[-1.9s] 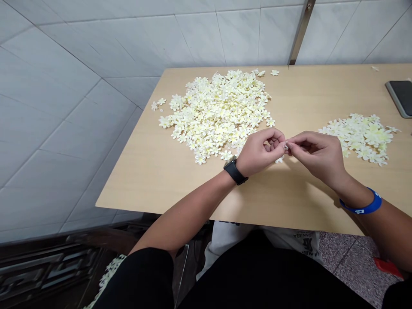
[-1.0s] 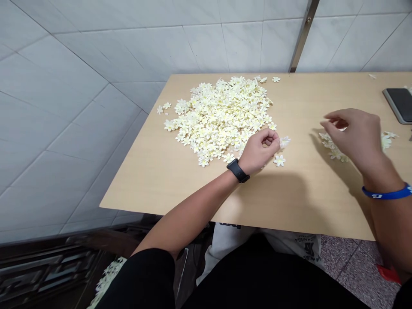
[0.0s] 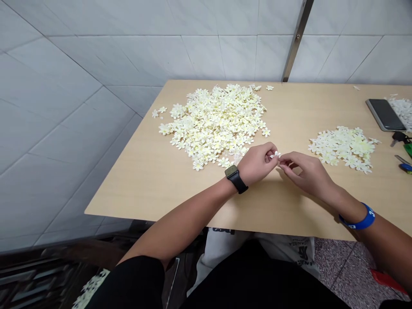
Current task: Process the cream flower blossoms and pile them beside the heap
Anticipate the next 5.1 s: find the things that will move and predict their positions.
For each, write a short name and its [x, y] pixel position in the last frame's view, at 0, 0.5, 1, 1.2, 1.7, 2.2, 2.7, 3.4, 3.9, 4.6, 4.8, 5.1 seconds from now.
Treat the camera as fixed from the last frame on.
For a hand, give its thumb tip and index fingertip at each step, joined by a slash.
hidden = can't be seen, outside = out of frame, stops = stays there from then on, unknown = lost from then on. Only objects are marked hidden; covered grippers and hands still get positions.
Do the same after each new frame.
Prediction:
small stack of cream flower blossoms: [276, 155] [287, 153] [288, 156] [287, 154] [286, 153] [287, 154] [287, 155] [287, 154] [287, 154] [282, 149] [285, 150] [286, 153]
left hand: [277, 158]/[276, 158] [289, 160]/[287, 153] [286, 160]/[289, 159] [288, 160]/[286, 160] [286, 157]/[284, 161] [290, 156]/[285, 160] [291, 157]/[286, 160] [291, 157]/[286, 160] [293, 158]/[287, 161] [280, 151]/[277, 154] [283, 151]/[280, 155] [291, 155]/[286, 158]
right hand: [282, 164]/[277, 163] [289, 158]/[289, 152] [287, 158]/[287, 159] [286, 157]/[288, 157] [288, 157]/[285, 157] [288, 158]/[284, 160] [287, 159]/[285, 160] [289, 159]/[286, 160] [289, 158]/[287, 161] [329, 132]/[329, 133] [299, 150]/[296, 152] [287, 157]/[284, 159]

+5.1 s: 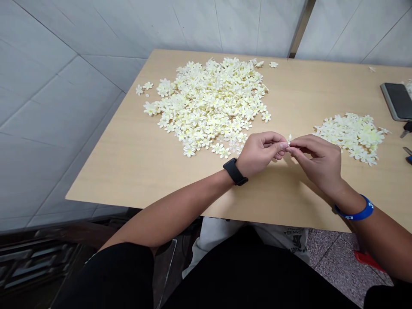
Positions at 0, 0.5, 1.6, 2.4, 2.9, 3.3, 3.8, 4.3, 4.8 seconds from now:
left hand: [293, 144]/[287, 147] [296, 146]/[287, 149] [296, 146]/[287, 149] [292, 146]/[286, 150] [296, 146]/[287, 150] [283, 145]/[282, 148] [282, 141]/[279, 145] [294, 144]/[288, 150] [297, 145]/[288, 150]
right hand: [289, 147]/[285, 149] [286, 150]/[287, 152] [290, 147]/[284, 149] [289, 148]/[285, 151] [288, 149]/[286, 151] [294, 144]/[292, 148] [320, 130]/[318, 130] [291, 148]/[286, 151] [291, 149]/[287, 152]

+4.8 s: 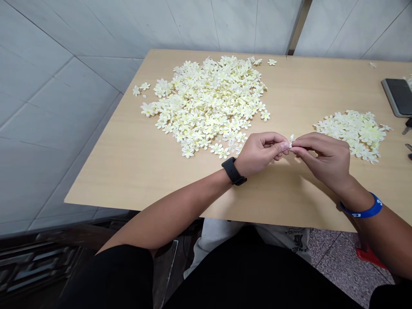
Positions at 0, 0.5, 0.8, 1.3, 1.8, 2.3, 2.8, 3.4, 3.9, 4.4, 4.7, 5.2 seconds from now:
small stack of cream flower blossoms: [291, 142] [292, 143] [292, 143] [291, 141] [290, 143] [284, 133] [288, 143] [290, 143] stops
left hand: [297, 144]/[289, 150] [297, 145]/[289, 151] [297, 145]/[289, 150] [293, 143]/[288, 149] [291, 144]/[287, 149] [281, 136]/[278, 141] [292, 144]/[286, 150] [295, 144]/[288, 150] [294, 146]/[288, 150] [295, 147]/[289, 151] stops
right hand: [291, 148]/[287, 151] [292, 150]/[288, 151] [293, 149]/[289, 152] [293, 145]/[290, 150] [293, 145]/[289, 150] [342, 117]/[338, 121] [287, 148]/[285, 150] [291, 147]/[288, 151] [293, 146]/[289, 151] stops

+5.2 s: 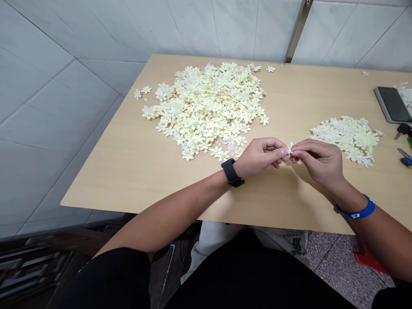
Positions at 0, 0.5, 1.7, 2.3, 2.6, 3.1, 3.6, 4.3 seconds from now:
small stack of cream flower blossoms: [290, 150] [291, 152] [286, 149] [282, 139] [284, 147] [286, 148] [287, 146] [286, 143]
left hand: [295, 151]/[288, 156] [297, 154]/[289, 158] [287, 151]/[284, 155] [278, 142]/[277, 147] [285, 147]/[283, 152] [287, 149]/[284, 154] [281, 149]/[281, 152] [281, 145]/[280, 151]
right hand: [292, 151]/[289, 157] [293, 152]/[291, 157] [289, 149]/[289, 154] [322, 129]/[322, 120] [283, 152]/[281, 153] [287, 151]/[284, 154] [295, 146]/[292, 152] [291, 150]/[287, 150]

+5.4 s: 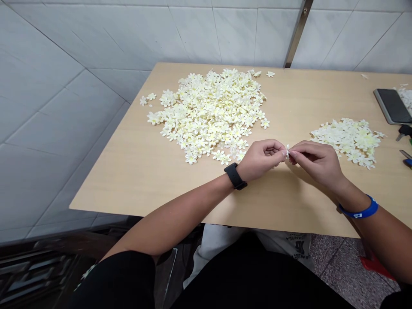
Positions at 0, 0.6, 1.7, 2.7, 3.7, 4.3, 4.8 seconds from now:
small stack of cream flower blossoms: [287, 152] [283, 146] [288, 150] [285, 142] [288, 152] [288, 153] [282, 143]
left hand: [289, 153]/[285, 157] [280, 149]/[277, 152] [292, 151]/[286, 156] [281, 146]/[278, 150] [294, 152]/[286, 158] [288, 154]/[284, 158] [279, 146]/[277, 150]
right hand: [290, 153]/[288, 160] [336, 127]/[334, 127] [287, 155]/[286, 157] [332, 128]/[333, 128] [287, 156]/[287, 158] [290, 154]/[288, 161] [330, 132]/[322, 133]

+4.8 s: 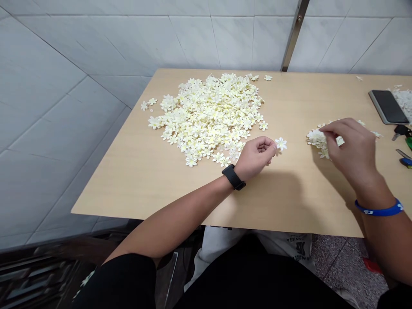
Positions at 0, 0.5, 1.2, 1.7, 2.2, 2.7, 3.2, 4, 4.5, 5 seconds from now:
small stack of cream flower blossoms: [281, 144] [285, 150] [285, 152] [287, 150] [286, 149] [344, 123] hidden hidden hidden hidden
left hand: [278, 148]/[275, 151] [291, 150]/[283, 156] [287, 154]/[282, 158] [280, 153]/[279, 156] [284, 153]/[281, 157] [281, 156]/[280, 158] [279, 154]/[280, 157] [247, 133]/[250, 135] [262, 128]/[266, 131] [300, 138]/[297, 139]
right hand: [327, 133]/[319, 134] [287, 153]/[283, 155] [286, 155]/[285, 157] [307, 137]/[306, 141] [286, 157]/[282, 151] [343, 128]/[341, 129] [317, 143]/[314, 131] [315, 136]/[309, 133] [308, 140]/[302, 140] [305, 140]/[303, 135]

